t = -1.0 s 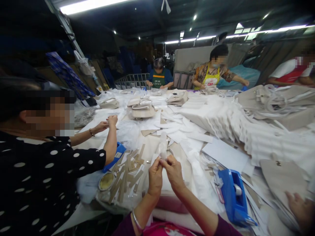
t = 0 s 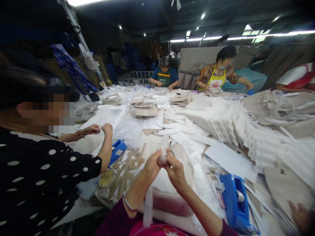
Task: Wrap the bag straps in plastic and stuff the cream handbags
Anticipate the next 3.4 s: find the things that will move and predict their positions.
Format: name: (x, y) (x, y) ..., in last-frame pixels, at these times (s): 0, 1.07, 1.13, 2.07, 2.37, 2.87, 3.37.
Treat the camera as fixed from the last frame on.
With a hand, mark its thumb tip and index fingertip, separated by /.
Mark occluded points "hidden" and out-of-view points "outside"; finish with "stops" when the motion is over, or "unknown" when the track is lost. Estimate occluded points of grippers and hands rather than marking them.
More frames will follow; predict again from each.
left hand: (165, 151)/(169, 151) (160, 157)/(162, 158) (159, 157)/(162, 159) unknown
right hand: (165, 163)/(165, 168) (156, 171)/(156, 170) (157, 170)/(156, 171) (159, 171)/(160, 169) (160, 172)/(161, 170) (161, 172)/(161, 170) (161, 168)/(162, 171)

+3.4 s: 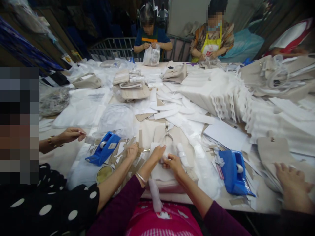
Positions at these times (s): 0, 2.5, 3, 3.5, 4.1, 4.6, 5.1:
translucent plastic wrap strip: (156, 172) (159, 164) (158, 162) (155, 160) (153, 157) (154, 155) (156, 156)
tan cardboard strip: (141, 138) (141, 138) (141, 138) (141, 138) (138, 134) (139, 127) (165, 136)
right hand: (163, 158)/(165, 160) (165, 157)/(165, 159) (162, 159)/(162, 156) (158, 155)/(159, 154) (144, 136)/(143, 133) (142, 130)/(144, 131) (168, 144)/(170, 145)

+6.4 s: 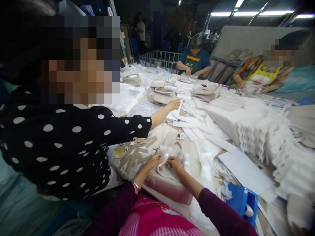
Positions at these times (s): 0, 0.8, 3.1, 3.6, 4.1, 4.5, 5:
translucent plastic wrap strip: (164, 159) (162, 157) (161, 158) (165, 156) (170, 156) stops
piece of clear tape: hidden hidden hidden hidden hidden outside (220, 214)
left hand: (164, 161)/(164, 160) (167, 161)/(164, 161) (164, 161)/(162, 161) (166, 159)/(164, 158) (172, 160)/(165, 156) (172, 161)/(165, 156) (169, 159)/(163, 156)

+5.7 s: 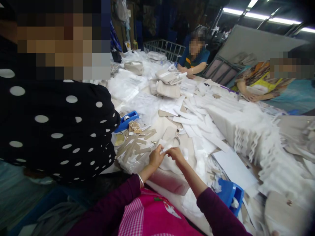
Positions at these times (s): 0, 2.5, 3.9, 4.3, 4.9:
cream handbag: (171, 164) (174, 164) (179, 156) (177, 160) (178, 156)
left hand: (166, 152)/(164, 149) (174, 160)/(173, 154) unknown
right hand: (167, 153)/(167, 155) (188, 159)/(187, 164) (175, 154)/(171, 149) (203, 159)/(203, 156) (197, 154)/(197, 149)

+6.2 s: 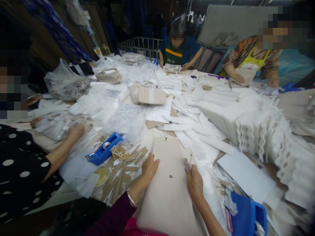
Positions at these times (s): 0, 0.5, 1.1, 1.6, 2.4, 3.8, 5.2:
cream handbag: (167, 190) (168, 194) (171, 193) (171, 192) (171, 190) (173, 192) (174, 195)
left hand: (159, 160)/(156, 158) (156, 165)/(153, 164) (154, 170)/(156, 167) (156, 170)/(162, 160) (161, 162)/(160, 160) (180, 185)/(188, 180) (188, 166)/(187, 168)
right hand: (188, 169)/(188, 170) (187, 173)/(187, 173) (190, 174)/(185, 170) (190, 173)/(186, 166) (187, 167)/(186, 165) (189, 175)/(189, 175) (188, 207)/(193, 201)

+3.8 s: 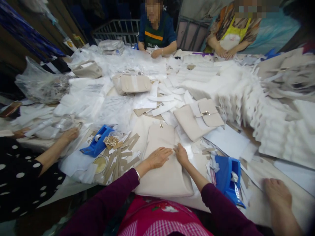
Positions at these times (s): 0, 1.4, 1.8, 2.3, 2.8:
left hand: (167, 157)/(173, 152) (174, 142)/(173, 143) (175, 143)/(173, 144) (166, 143)/(169, 142) (164, 160)/(160, 148)
right hand: (176, 149)/(177, 149) (175, 172)/(180, 168) (180, 167)/(181, 164) (178, 163)/(172, 148) (175, 157)/(171, 148)

